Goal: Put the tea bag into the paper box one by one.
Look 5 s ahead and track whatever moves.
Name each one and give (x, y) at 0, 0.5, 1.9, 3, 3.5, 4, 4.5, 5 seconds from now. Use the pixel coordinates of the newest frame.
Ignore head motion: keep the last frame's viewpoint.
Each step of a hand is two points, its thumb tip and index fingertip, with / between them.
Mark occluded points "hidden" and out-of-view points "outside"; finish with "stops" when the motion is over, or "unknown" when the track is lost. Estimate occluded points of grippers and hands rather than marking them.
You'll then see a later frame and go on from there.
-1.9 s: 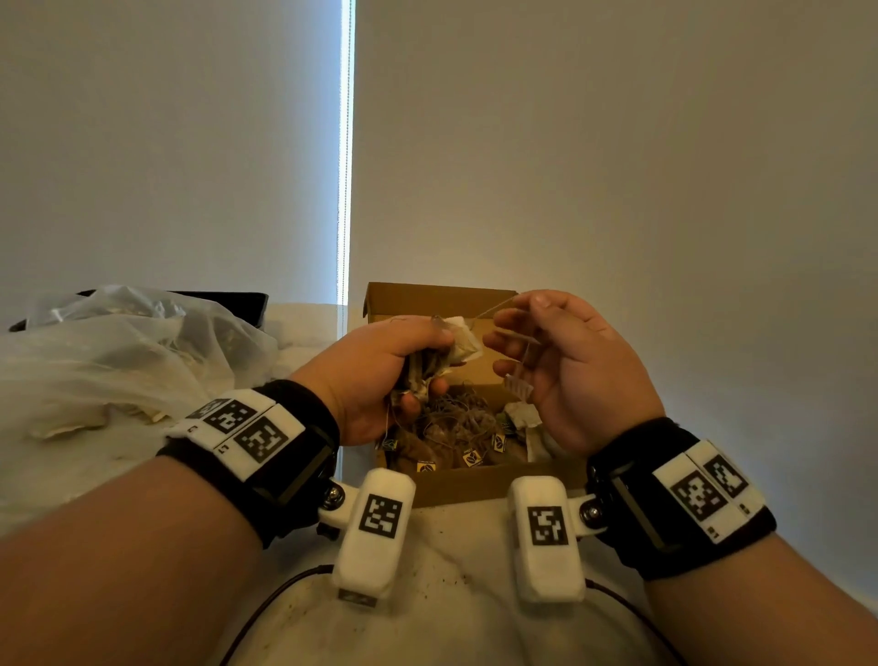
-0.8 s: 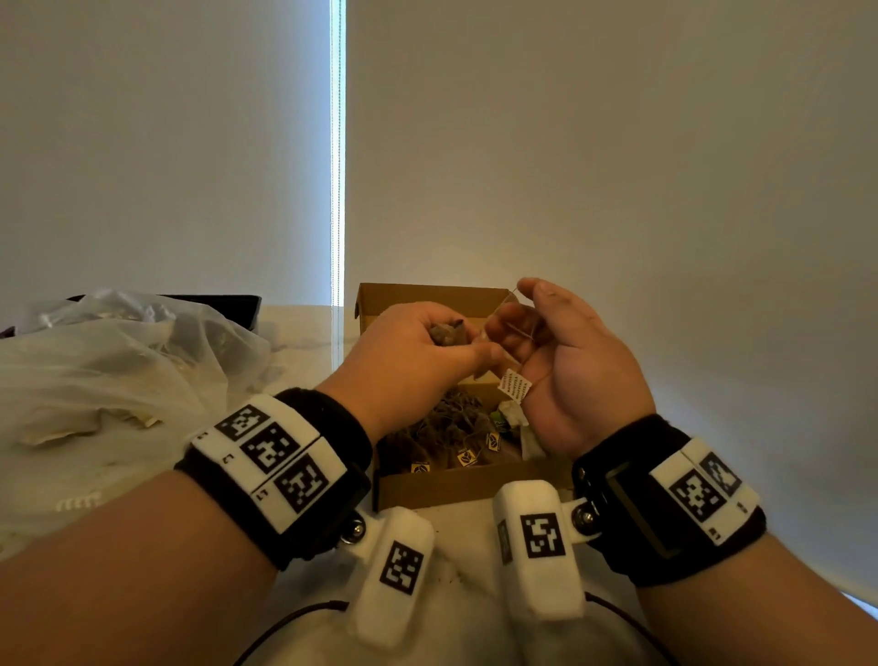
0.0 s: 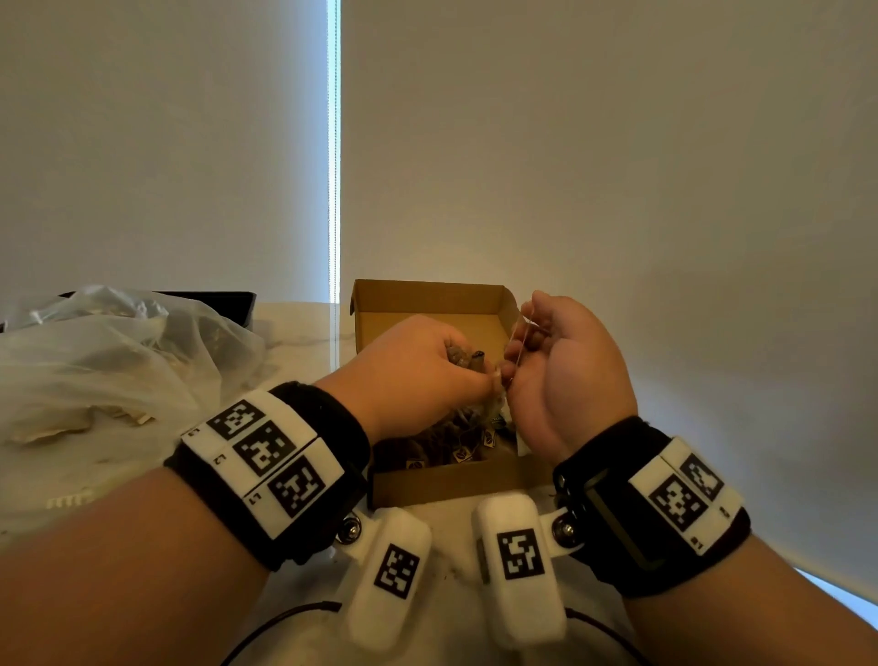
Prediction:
handful of brown and white tea bags: (465, 358) (467, 360) (417, 331) (410, 353) (420, 364) (401, 354) (372, 328) (454, 364)
white tea bag: (497, 384) (500, 375) (517, 395) hidden hidden hidden (504, 411) (504, 411)
brown tea bag: hidden hidden hidden (412, 347) (444, 350) (484, 350) (533, 330) (528, 322)
left hand: (508, 378)/(471, 401) (502, 378)/(494, 390) (444, 330)/(446, 351) (391, 268)/(454, 324) (429, 291)/(463, 333) (433, 323)/(425, 339) (376, 286)/(388, 291) (499, 383)/(501, 385)
right hand: (533, 301)/(525, 316) (499, 336)/(491, 321) (526, 381)/(526, 359) (439, 349)/(439, 348) (448, 343)/(453, 345) (488, 337)/(482, 315) (539, 313)/(531, 289) (532, 301)/(521, 275)

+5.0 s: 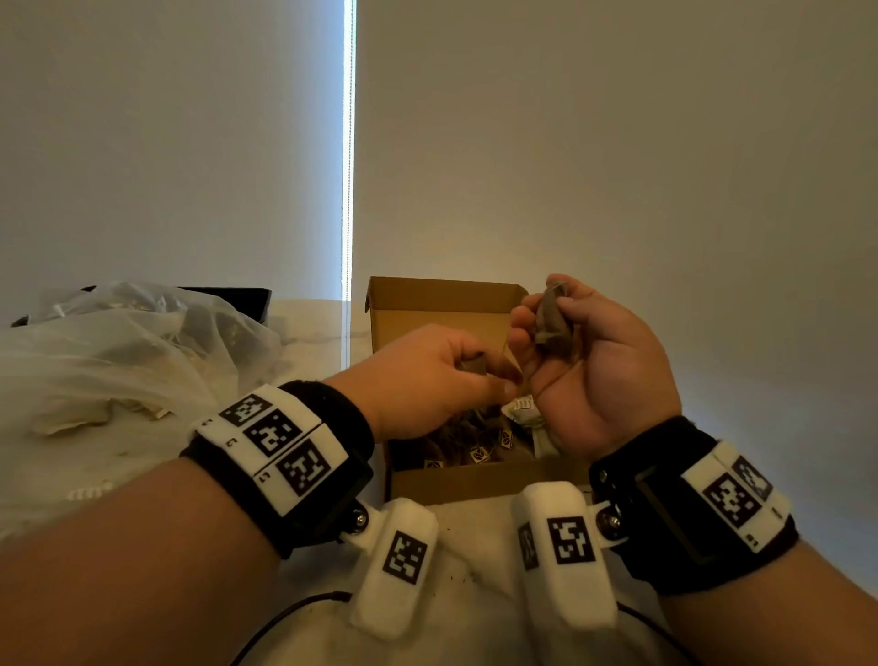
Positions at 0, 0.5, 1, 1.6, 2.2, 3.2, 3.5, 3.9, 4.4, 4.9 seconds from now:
handful of brown and white tea bags: (473, 364) (404, 307) (421, 338) (440, 329) (420, 320) (413, 326) (427, 347) (423, 360) (437, 374) hidden
brown tea bag: (551, 321) (537, 384) (546, 339) (494, 362) (501, 372) (457, 441) (445, 431) (456, 443) stops
brown tea bag: hidden hidden hidden hidden hidden hidden hidden (420, 342) (455, 349) (511, 313)
left hand: (519, 384)/(521, 385) (437, 298)/(445, 307) (456, 340)/(470, 342) (481, 338)/(482, 336) (457, 318)/(457, 316) (445, 317)/(449, 326) (430, 290)/(441, 317) (381, 272)/(456, 317) (407, 267)/(477, 328) (480, 326)/(479, 325)
right hand: (554, 300)/(544, 274) (531, 295)/(470, 354) (551, 323)/(512, 283) (492, 342)/(496, 325) (502, 368)/(504, 340) (451, 445)/(449, 426) (443, 443)/(452, 410) (462, 346)/(468, 329) (464, 336)/(460, 329) (534, 311)/(515, 303)

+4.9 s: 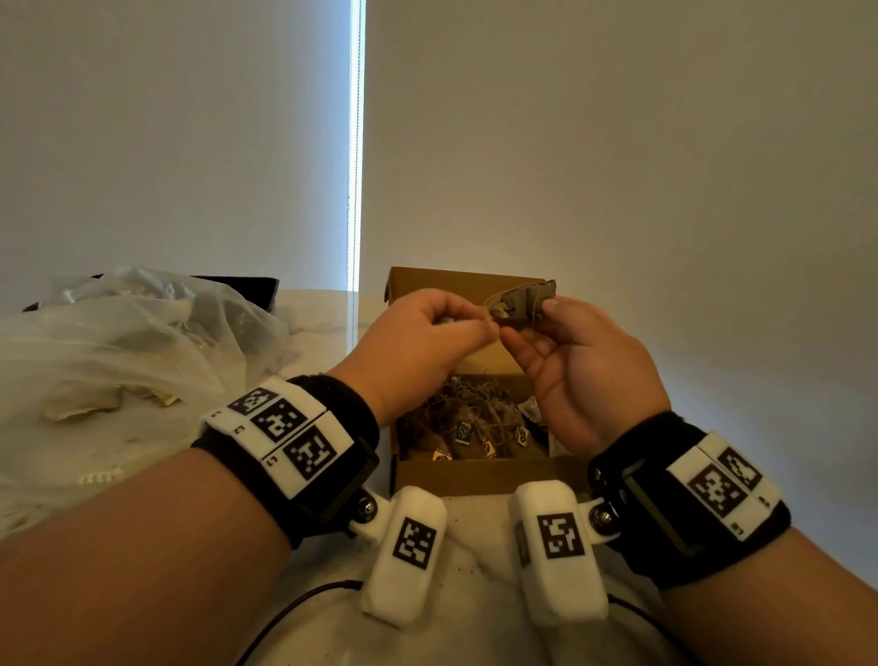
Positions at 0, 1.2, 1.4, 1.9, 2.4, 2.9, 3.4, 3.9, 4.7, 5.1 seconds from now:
brown tea bag: (523, 302) (497, 327) (567, 305) (544, 387) (503, 414) (493, 425) hidden hidden hidden hidden
white tea bag: hidden hidden hidden hidden hidden hidden (444, 340) (467, 363) (497, 330) (498, 343)
left hand: (491, 315)/(489, 315) (487, 300)/(492, 305) (467, 303)/(470, 298) (455, 313)/(455, 310) (455, 313)/(459, 315) (441, 306)/(461, 323) (391, 236)/(469, 288) (454, 260)/(503, 304) (478, 317)/(485, 320) (485, 319)/(492, 321)
right hand: (546, 300)/(526, 293) (498, 332)/(493, 323) (571, 302)/(575, 294) (540, 377)/(549, 380) (506, 406)/(505, 386) (500, 423)/(497, 422) (476, 335)/(481, 348) (481, 344)/(486, 353) (507, 338)/(516, 315) (515, 337)/(502, 332)

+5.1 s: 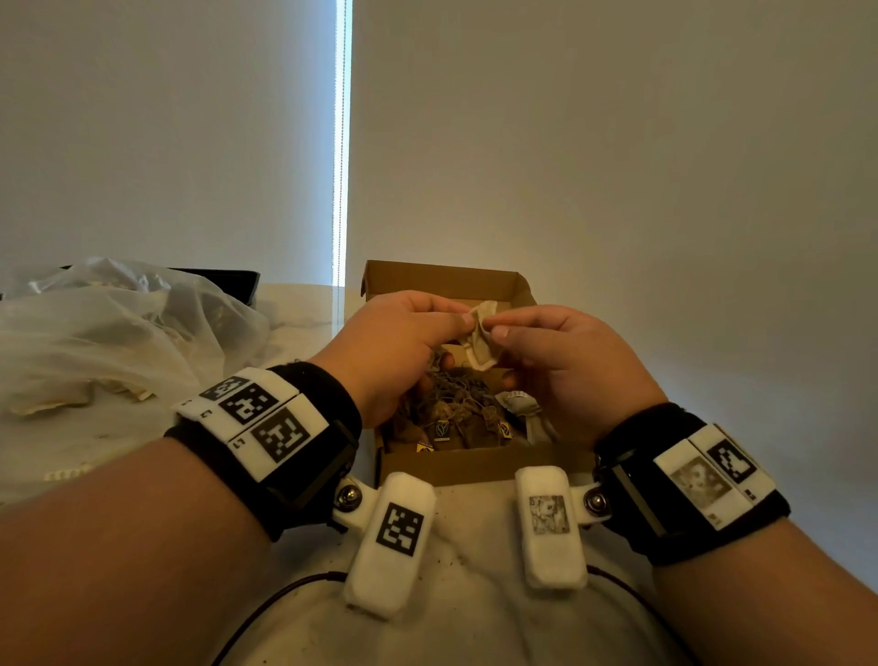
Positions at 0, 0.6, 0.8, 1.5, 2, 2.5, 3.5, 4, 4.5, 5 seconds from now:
white tea bag: (479, 336) (526, 393) stops
white tea bag: hidden (428, 361) (424, 360) (418, 352) (443, 363) (457, 350) (485, 351) (484, 346) (479, 327) (543, 359)
left hand: (467, 313)/(474, 315) (443, 289)/(454, 311) (425, 281)/(451, 315) (395, 254)/(445, 308) (440, 252)/(476, 307) (477, 299)/(485, 322) (475, 341)/(479, 341) (489, 353)/(482, 355) (483, 324)/(477, 340) (465, 349)/(462, 331)
right hand: (496, 331)/(483, 326) (547, 363)/(537, 361) (545, 362)/(533, 368) (464, 356)/(463, 336) (452, 345)/(446, 360) (469, 333)/(470, 342) (504, 312)/(496, 319) (506, 316)/(501, 328) (483, 336)/(477, 321) (550, 349)/(547, 348)

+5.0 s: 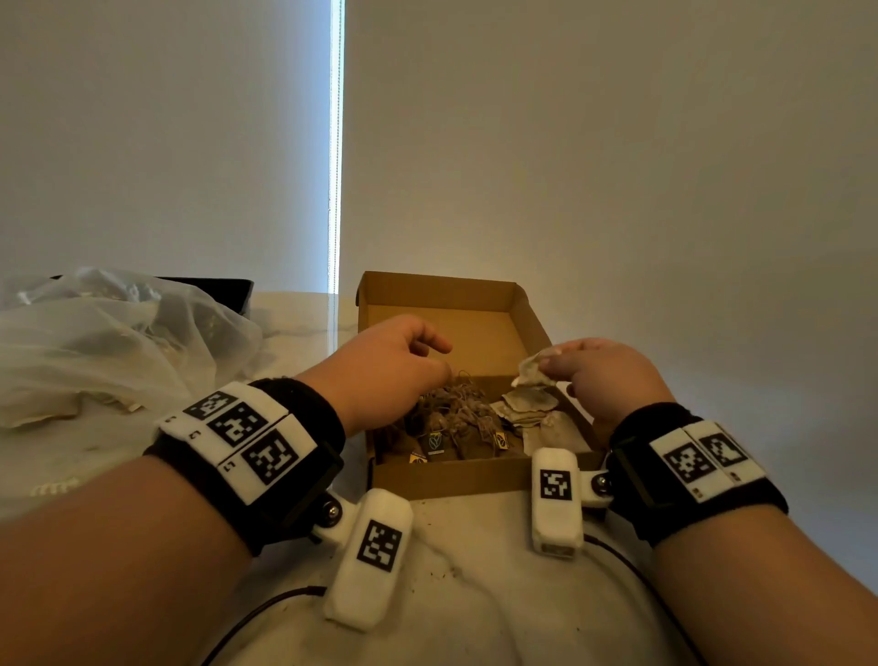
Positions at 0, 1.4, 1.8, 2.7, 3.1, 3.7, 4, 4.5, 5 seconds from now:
white tea bag: (536, 367) (471, 403) stops
translucent plastic bag: (117, 368) (117, 368) (117, 368) (149, 357) (148, 361) (161, 365) (161, 370) (171, 365) (174, 353)
left hand: (457, 358)/(454, 340) outside (80, 458)/(97, 355) (124, 373)/(136, 386) (168, 408)/(161, 401) (208, 415)/(213, 362) (194, 400)/(196, 400) (200, 402)/(184, 384) (196, 403)/(202, 378)
right hand: (543, 356)/(540, 356) (150, 401)/(132, 365) (86, 411)/(154, 365) (197, 406)/(195, 358) (209, 373)/(213, 332) (257, 392)/(228, 351) (250, 394)/(223, 353) (251, 399)/(225, 358) (247, 389)/(246, 348)

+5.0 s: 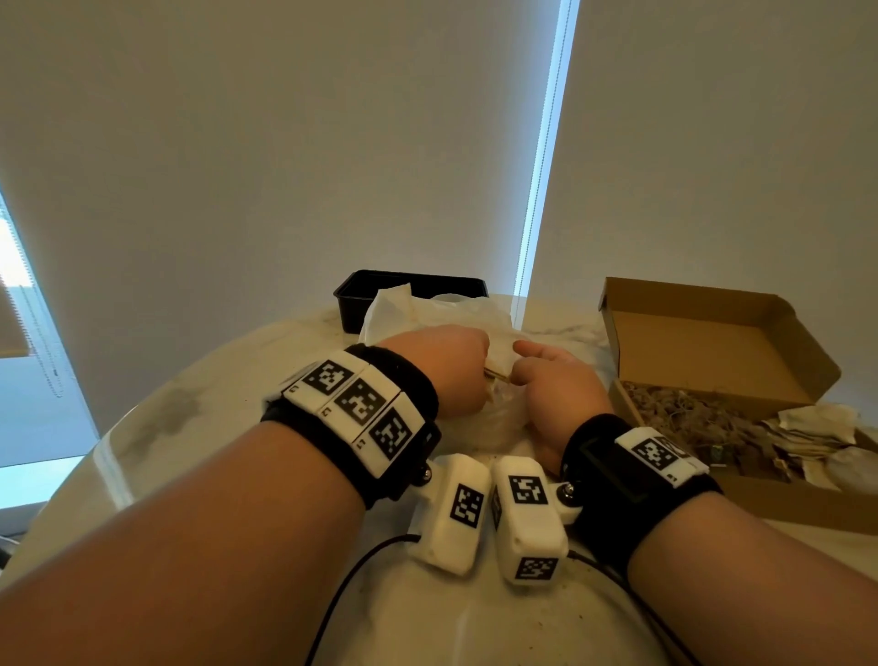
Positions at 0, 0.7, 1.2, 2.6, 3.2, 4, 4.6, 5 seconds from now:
translucent plastic bag: (446, 341) (438, 365) (391, 350) stops
handful of white tea bags: (497, 368) (500, 292) (491, 280) (664, 324) (653, 311) (632, 303) (696, 321) (681, 322)
white tea bag: hidden (509, 315) (507, 294) (686, 348) (719, 361) (777, 337) (849, 310) outside
left hand: (483, 383)/(480, 364) (505, 293)/(511, 290) (495, 275)/(502, 261) (686, 320)/(690, 308) (696, 333)/(675, 310) (668, 314)/(650, 302) (739, 362)/(727, 346) (721, 366)/(708, 346)
right hand: (514, 378)/(509, 343) (505, 339)/(479, 348) (559, 317)/(547, 318) (742, 337)/(734, 321) (742, 359)/(767, 353) (803, 335)/(783, 317) (860, 311)/(858, 285) outside

